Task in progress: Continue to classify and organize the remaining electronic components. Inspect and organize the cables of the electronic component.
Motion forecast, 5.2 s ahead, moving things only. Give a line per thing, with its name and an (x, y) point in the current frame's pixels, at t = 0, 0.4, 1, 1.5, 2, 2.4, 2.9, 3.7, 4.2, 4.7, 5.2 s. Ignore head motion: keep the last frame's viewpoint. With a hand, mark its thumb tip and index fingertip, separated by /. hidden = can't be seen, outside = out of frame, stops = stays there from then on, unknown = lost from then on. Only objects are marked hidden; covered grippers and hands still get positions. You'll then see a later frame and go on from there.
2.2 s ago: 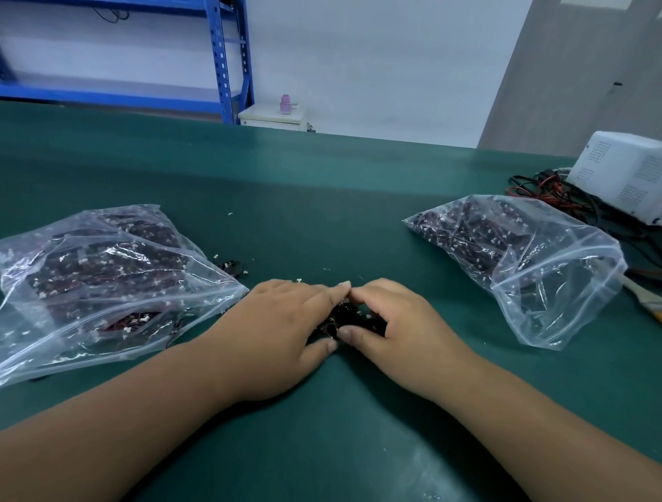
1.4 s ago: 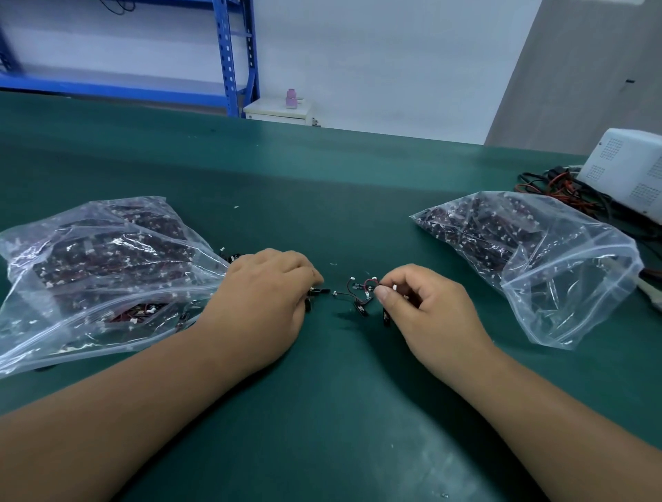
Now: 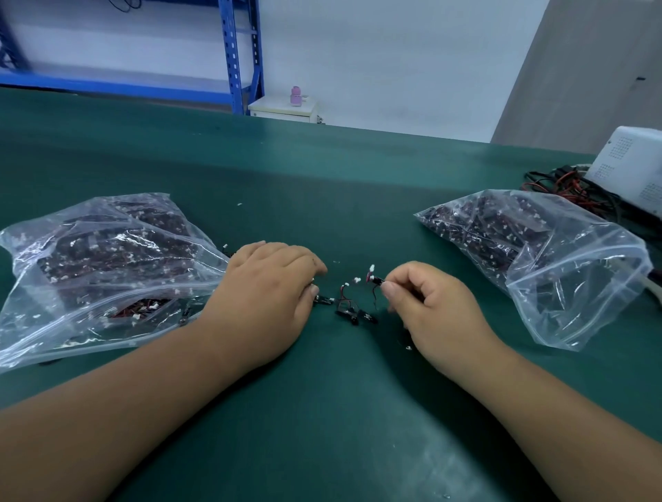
bunch of small black wired boards: (359, 302) (349, 306) (354, 314) (358, 330) (334, 397) stops
left hand: (309, 287)/(320, 276) (343, 327)/(360, 272) (329, 292)/(331, 290) (349, 331)/(349, 332) (317, 326)/(338, 334) (340, 367)/(321, 360) (325, 314)/(328, 301) (313, 294)/(324, 285) (305, 296)/(312, 294) (314, 291)/(317, 290) (317, 288)/(326, 284)
right hand: (385, 286)/(388, 300) (361, 301)/(365, 311) (378, 303)/(391, 313) (394, 352)/(399, 341) (375, 333)/(371, 330) (364, 332)/(381, 332) (366, 337)/(383, 355) (386, 318)/(404, 326) (354, 334)/(350, 309) (376, 299)/(382, 310) (408, 279)/(390, 270)

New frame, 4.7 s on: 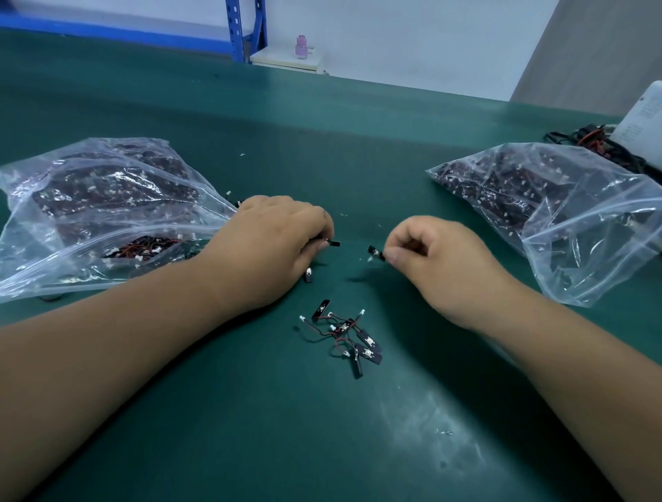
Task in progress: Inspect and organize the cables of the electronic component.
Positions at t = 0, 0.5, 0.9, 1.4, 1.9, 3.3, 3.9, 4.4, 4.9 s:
tangled pile of wired components: (319, 248) (319, 246) (318, 245) (314, 242) (314, 254) (329, 259) (334, 266) (332, 265) (325, 262)
left hand: (322, 240)/(324, 239) (325, 236)/(333, 233) (325, 238)/(333, 232) (324, 236)/(324, 230) (320, 230)/(338, 220) (332, 245)/(333, 242) (341, 245)/(335, 247) (338, 257)/(336, 248) (323, 247)/(322, 242)
right hand: (385, 250)/(391, 261) (421, 227)/(403, 217) (383, 261)/(376, 236) (365, 269)/(359, 258) (375, 293)/(346, 277) (389, 237)/(395, 260) (348, 254)/(352, 255) (355, 258)/(351, 253) (396, 246)/(389, 235)

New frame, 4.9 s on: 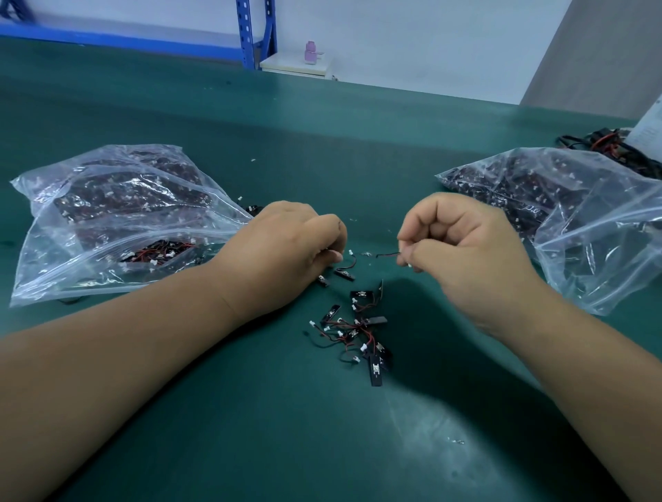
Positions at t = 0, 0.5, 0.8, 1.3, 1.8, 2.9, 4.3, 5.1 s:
tangled pile of wired components: (335, 267) (331, 259) stops
bunch of small black wired boards: (356, 333) (356, 333) (358, 333) (362, 332) (366, 327) (367, 320) stops
right hand: (407, 252)/(400, 241) (381, 299)/(373, 287) (383, 294)/(378, 290) (359, 293)/(375, 224) (377, 302)/(396, 216) (379, 324)/(373, 236) (409, 291)/(397, 242) (386, 295)/(378, 242)

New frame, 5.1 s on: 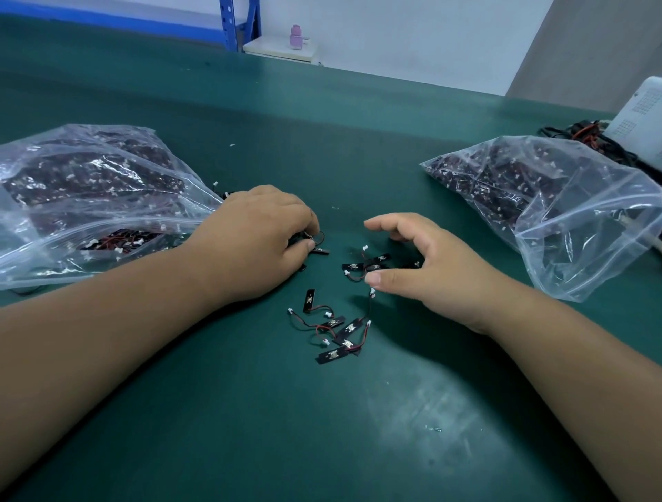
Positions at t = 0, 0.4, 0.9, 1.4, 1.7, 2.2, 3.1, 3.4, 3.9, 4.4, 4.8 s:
tangled pile of wired components: (310, 243) (310, 243) (310, 243) (310, 243) (306, 245) (312, 242) (265, 247) (248, 249) stops
bunch of small black wired boards: (346, 308) (348, 309) (350, 314) (350, 314) (335, 333) (378, 296) (464, 253) (412, 279) (397, 296) (484, 297) (616, 261)
left hand: (311, 238)/(315, 233) (312, 238)/(314, 231) (311, 237)/(315, 232) (308, 235)/(314, 232) (290, 224)/(307, 223) (314, 233)/(312, 229) (375, 274)/(350, 246) (402, 307)/(357, 304) (394, 280)/(383, 268) (388, 314)/(388, 286) (387, 320)/(388, 300)
right hand: (366, 283)/(359, 229) (350, 309)/(347, 226) (389, 250)/(387, 207) (401, 219)/(379, 226) (306, 401)/(289, 278) (343, 294)/(377, 298) (438, 205)/(476, 230) (386, 225)/(415, 250) (378, 241)/(343, 259) (457, 246)/(465, 265) (588, 236)/(606, 243)

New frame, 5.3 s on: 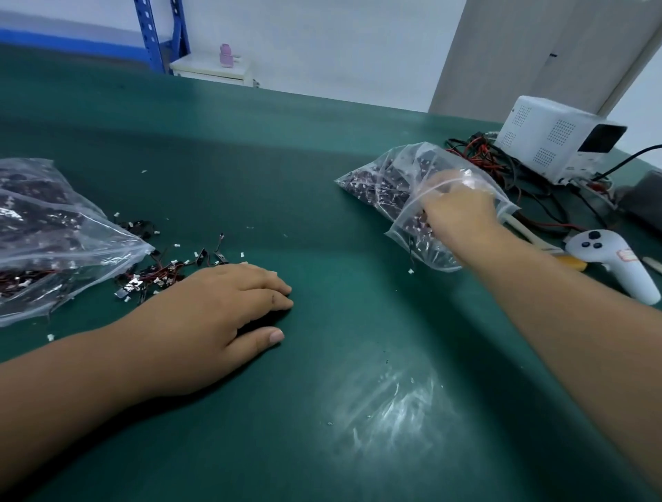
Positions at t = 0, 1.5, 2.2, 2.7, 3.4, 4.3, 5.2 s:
smaller clear zip bag of components: (419, 197) (428, 194) (434, 204) stops
tangled pile of wired components: (163, 275) (163, 275) (212, 260) (235, 269) (231, 269) hidden (232, 287)
small cluster of black wired boards: hidden hidden hidden (220, 265) (237, 263) (244, 278) (244, 278)
left hand: (282, 333)/(293, 314) (281, 329)/(294, 310) (221, 267)/(205, 245) (225, 273)/(243, 261) (223, 271)/(229, 272) (204, 258)/(198, 265) (228, 281)/(242, 262)
right hand: (424, 202)/(414, 201) (451, 211)/(443, 230) (286, 295)/(297, 284) (246, 267)/(247, 270) (281, 263)/(282, 270) (294, 253)/(302, 272) (317, 271)/(279, 251)

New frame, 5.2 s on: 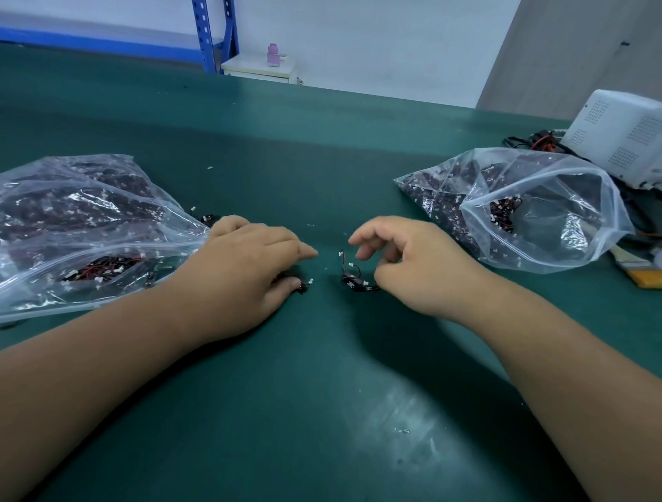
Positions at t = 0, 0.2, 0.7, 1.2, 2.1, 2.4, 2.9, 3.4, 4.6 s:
tangled pile of wired components: (296, 284) (285, 278) (305, 290) (295, 284) (294, 284) (294, 284) (282, 274) (271, 268) hidden
left hand: (297, 278)/(309, 260) (285, 279)/(298, 275) (298, 281)/(301, 287) (301, 286)/(318, 266) (314, 300)/(335, 283) (310, 287)/(302, 287) (298, 268)/(296, 272) (276, 264)/(276, 265) (292, 314)/(286, 309)
right hand: (384, 273)/(349, 251) (393, 266)/(360, 255) (372, 273)/(340, 263) (350, 264)/(353, 271) (370, 284)/(370, 282) (370, 270)/(374, 275) (365, 264)/(357, 268) (386, 260)/(369, 257) (385, 246)/(376, 244)

